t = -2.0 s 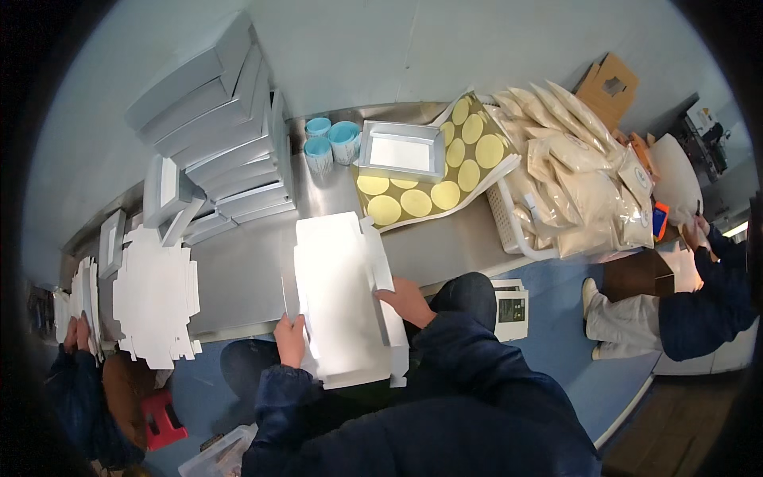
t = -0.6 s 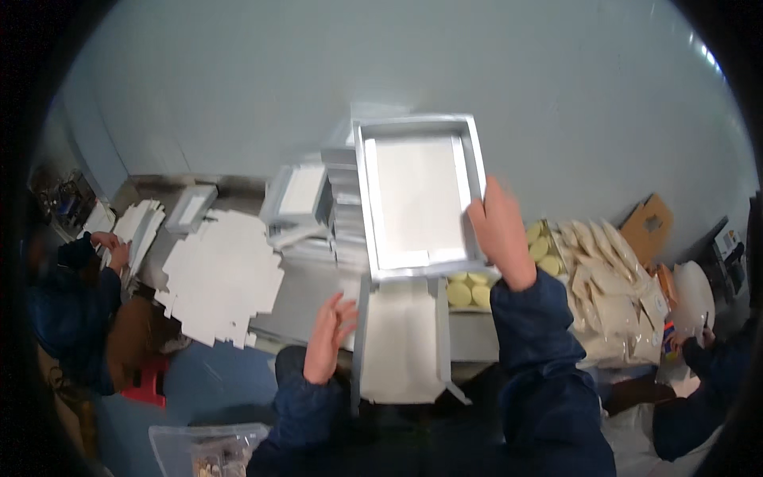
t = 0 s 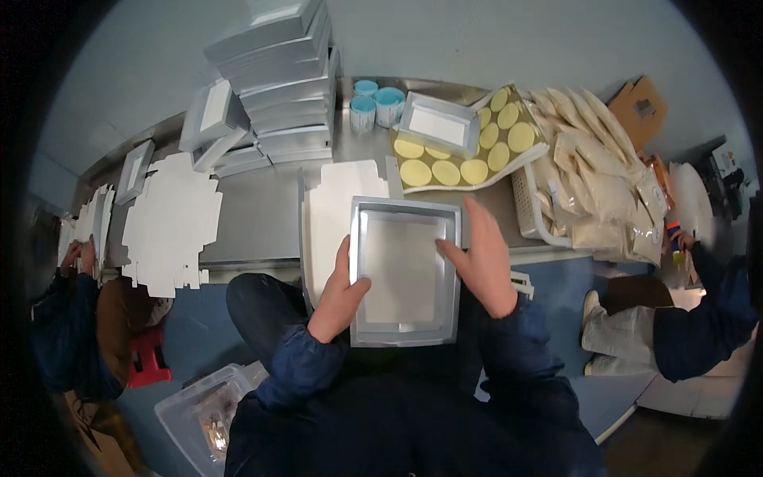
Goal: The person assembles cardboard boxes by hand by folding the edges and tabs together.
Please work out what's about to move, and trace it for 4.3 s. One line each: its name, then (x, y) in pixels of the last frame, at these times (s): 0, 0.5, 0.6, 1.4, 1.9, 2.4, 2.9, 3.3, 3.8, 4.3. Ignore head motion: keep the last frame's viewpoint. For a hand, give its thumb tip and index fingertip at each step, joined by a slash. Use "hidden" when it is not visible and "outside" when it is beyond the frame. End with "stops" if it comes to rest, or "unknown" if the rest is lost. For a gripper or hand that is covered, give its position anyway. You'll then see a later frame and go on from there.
silver cardboard box tray: (405, 272) (405, 298) (404, 299) (423, 322) (408, 310) (413, 308) (407, 307) (401, 303) (390, 295) (379, 336)
left hand: (364, 282)/(352, 236) (365, 301)/(364, 244) (364, 302)/(364, 243) (385, 316)/(398, 265) (367, 308)/(373, 251) (374, 301)/(380, 253) (382, 298)/(376, 254) (377, 308)/(370, 256) (349, 289)/(339, 245) (356, 264)/(363, 277)
right hand: (444, 239)/(467, 202) (447, 232)/(450, 227) (447, 232)/(449, 228) (433, 249)/(431, 248) (454, 257)/(458, 252) (445, 246)/(452, 242) (432, 254)/(430, 237) (409, 262)/(409, 248) (429, 242)/(418, 240) (404, 269)/(400, 283)

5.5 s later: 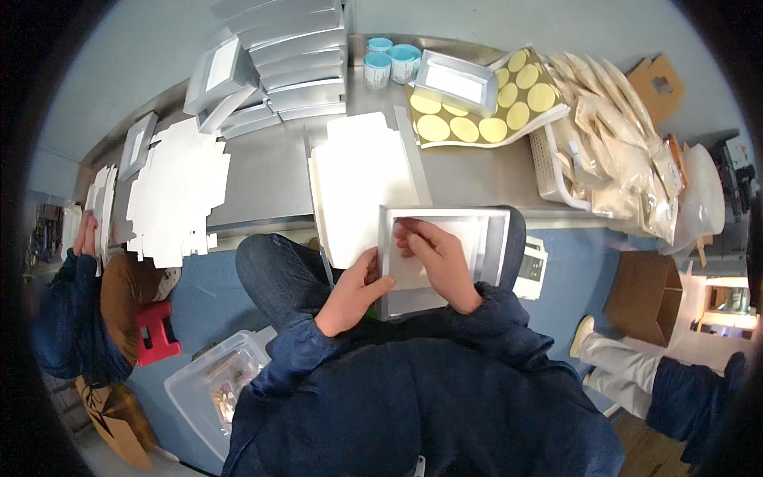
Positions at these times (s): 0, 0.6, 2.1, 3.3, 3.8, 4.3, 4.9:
silver cardboard box tray: (446, 256) (391, 252) (393, 273) outside stops
silver cardboard box tray: (455, 82) (455, 82) (455, 82) (455, 82) (462, 98) (450, 203) (444, 180)
left hand: (394, 281)/(388, 255) (342, 299)/(335, 268) (359, 308)/(349, 290) (274, 229)/(266, 216) (329, 191)/(331, 175) (424, 223)/(407, 199) (433, 218)/(428, 208)
right hand: (412, 234)/(401, 228) (353, 302)/(354, 283) (348, 302)/(344, 292) (456, 54)/(460, 46) (487, 142)/(481, 134) (524, 237)/(522, 218) (490, 234)/(478, 231)

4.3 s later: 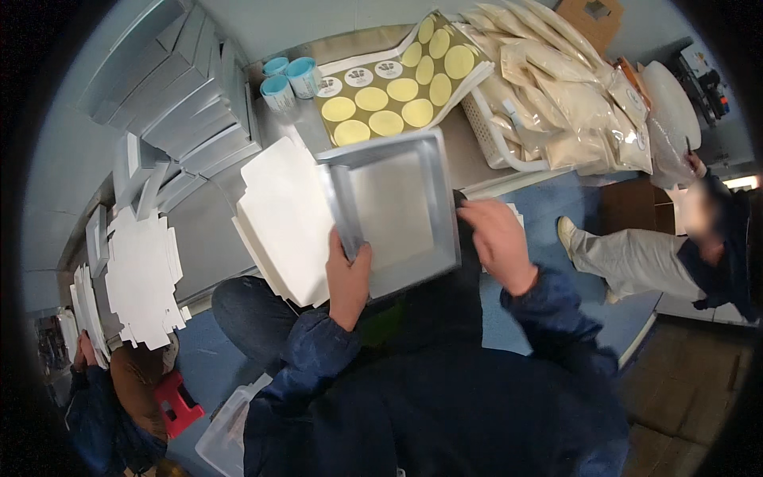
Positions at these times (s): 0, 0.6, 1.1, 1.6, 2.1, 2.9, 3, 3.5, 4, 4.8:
silver cardboard box tray: (390, 212) (372, 193) (388, 187) (401, 209) (390, 197) (418, 215) (414, 216) (416, 209) (405, 217) (414, 230)
left hand: (363, 245)/(342, 223) (365, 244)/(361, 230) (367, 222)/(347, 205) (370, 222)/(352, 211) (365, 205)/(346, 196) (391, 219)/(373, 195) (379, 217)/(369, 198) (386, 208)/(377, 191) (375, 212)/(365, 191) (396, 259)/(347, 180)
right hand: (475, 230)/(466, 211) (437, 236)/(425, 235) (452, 247)/(454, 247) (407, 279)/(407, 263) (462, 222)/(473, 200) (454, 174)/(458, 173) (456, 177)/(456, 172) (450, 145)/(452, 134) (428, 151)/(439, 146) (474, 200)/(466, 165)

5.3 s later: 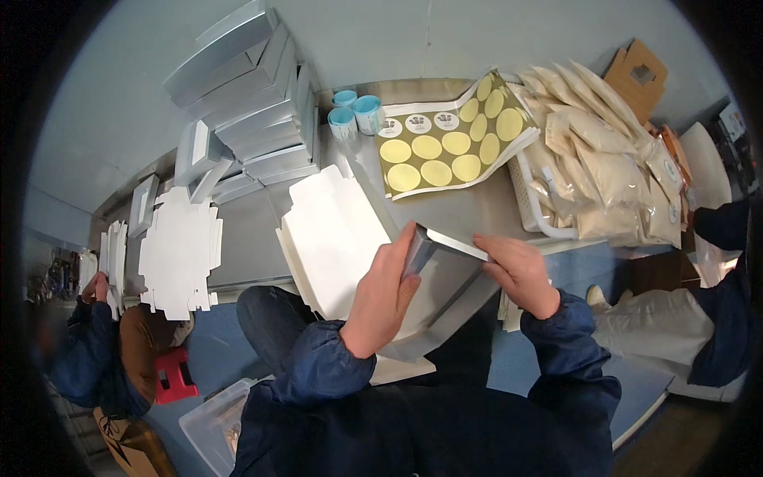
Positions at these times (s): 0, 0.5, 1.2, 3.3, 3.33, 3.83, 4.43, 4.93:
silver cardboard box tray: (435, 292) (432, 291) (432, 175) (432, 175) (432, 175) (432, 175) (433, 182) (437, 188)
left hand: (414, 277)/(409, 224) (398, 242)/(394, 225) (284, 322)/(276, 299) (307, 309)/(309, 302) (307, 309)/(310, 301) (306, 311)/(315, 287) (280, 331)/(291, 296) (382, 230)/(405, 208)
right hand: (484, 265)/(481, 243) (480, 233)/(487, 231) (458, 219)/(462, 207) (386, 286)/(375, 279) (387, 286)/(376, 278) (398, 278)/(389, 272) (402, 225)/(403, 216) (433, 243)/(431, 237)

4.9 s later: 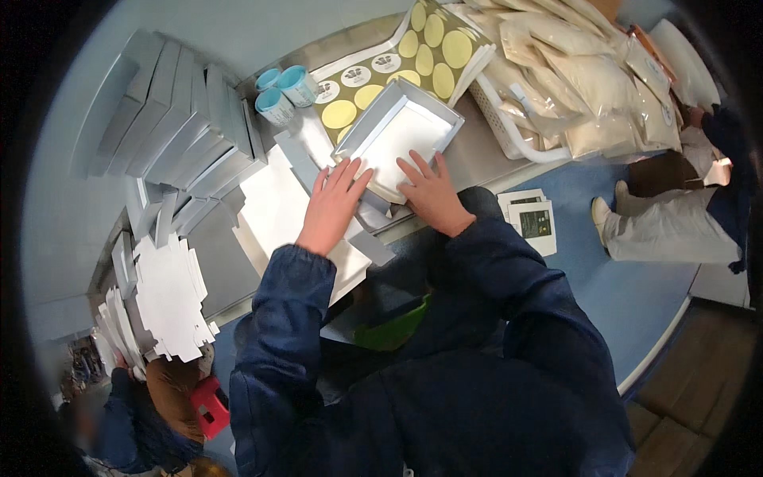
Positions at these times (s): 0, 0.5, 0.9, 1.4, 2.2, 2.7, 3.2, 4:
white and silver cardboard box blank: (292, 221) (292, 221) (292, 221) (292, 221) (292, 221) (292, 221) (302, 230) (307, 227)
left hand: (349, 204)/(366, 172) (357, 187)/(373, 145) (357, 190)/(376, 165) (364, 200)/(370, 186) (361, 198)/(372, 182) (264, 326)/(259, 309) (297, 311)/(288, 299) (313, 313)/(297, 296)
right hand: (411, 199)/(407, 193) (396, 214)/(396, 191) (399, 214)/(404, 193) (407, 217)/(415, 196) (402, 212)/(405, 197) (428, 238)/(410, 219) (386, 248)/(370, 233) (386, 267)/(373, 240)

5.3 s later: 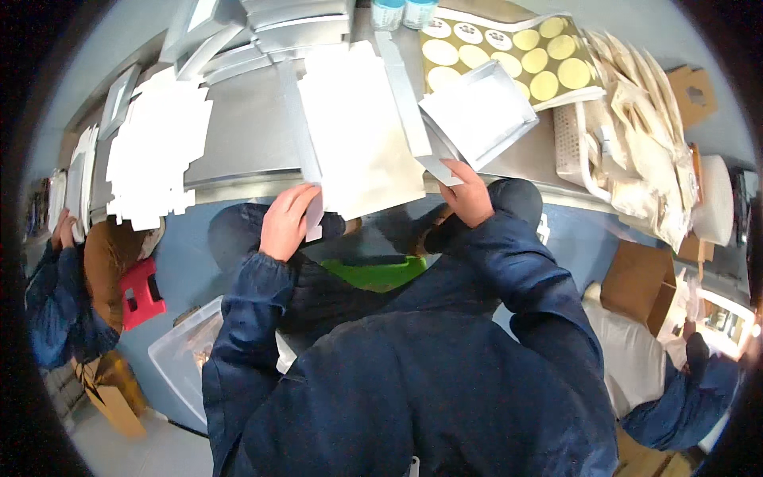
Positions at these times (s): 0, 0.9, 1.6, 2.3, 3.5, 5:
white and silver cardboard box blank: (360, 131) (359, 131) (352, 132) (363, 131) (351, 126) (501, 153)
left hand: (302, 208)/(315, 185) (318, 202)/(328, 184) (318, 203)/(326, 185) (315, 200)/(327, 183) (309, 192)/(313, 180) (383, 147)/(379, 125)
right hand: (445, 184)/(442, 169) (438, 180)/(417, 160) (430, 192)/(409, 173) (433, 184)/(420, 155) (414, 182)/(412, 165) (575, 188)/(567, 164)

